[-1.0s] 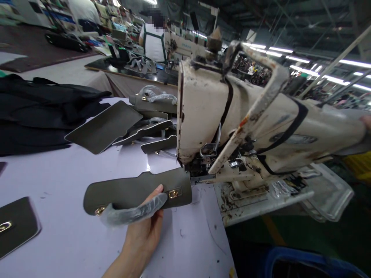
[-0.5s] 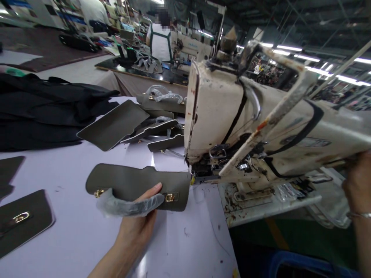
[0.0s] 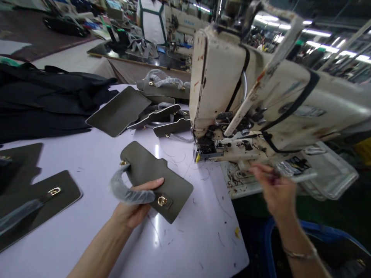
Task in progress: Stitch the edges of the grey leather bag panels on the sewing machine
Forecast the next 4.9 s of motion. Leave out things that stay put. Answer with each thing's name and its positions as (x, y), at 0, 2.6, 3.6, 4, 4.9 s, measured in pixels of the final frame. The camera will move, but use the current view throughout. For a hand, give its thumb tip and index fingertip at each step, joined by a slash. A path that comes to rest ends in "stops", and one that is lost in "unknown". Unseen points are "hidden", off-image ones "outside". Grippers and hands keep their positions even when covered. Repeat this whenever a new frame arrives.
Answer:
grey leather bag panel with wrapped handle: (155, 181) hidden hidden hidden (162, 230)
pink thread snips: hidden outside outside outside (235, 246)

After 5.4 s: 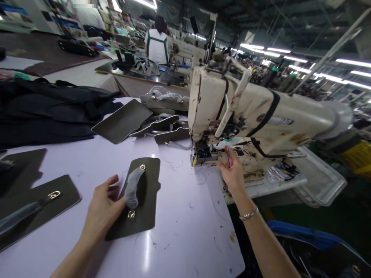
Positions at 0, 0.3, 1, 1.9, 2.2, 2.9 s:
grey leather bag panel with wrapped handle: (144, 203) (138, 198) stops
pink thread snips: (230, 158) (238, 155) hidden hidden hidden (215, 198)
right hand: (220, 162)/(225, 148) (225, 160)/(228, 148) (207, 161)/(199, 157) (204, 158)/(199, 157) (204, 158)/(199, 156) (202, 199)/(199, 195)

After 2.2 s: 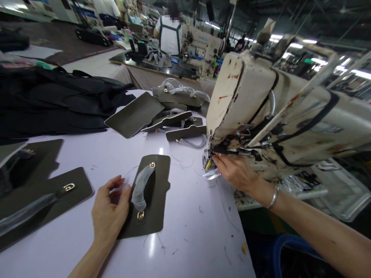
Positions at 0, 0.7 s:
left hand: (129, 186)/(119, 178) (202, 186)/(214, 181)
right hand: (219, 161)/(214, 158) (216, 207)/(214, 202)

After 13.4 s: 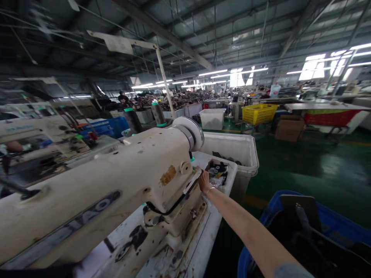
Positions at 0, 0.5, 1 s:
right hand: (191, 173)/(194, 170) (197, 162)/(200, 160) outside

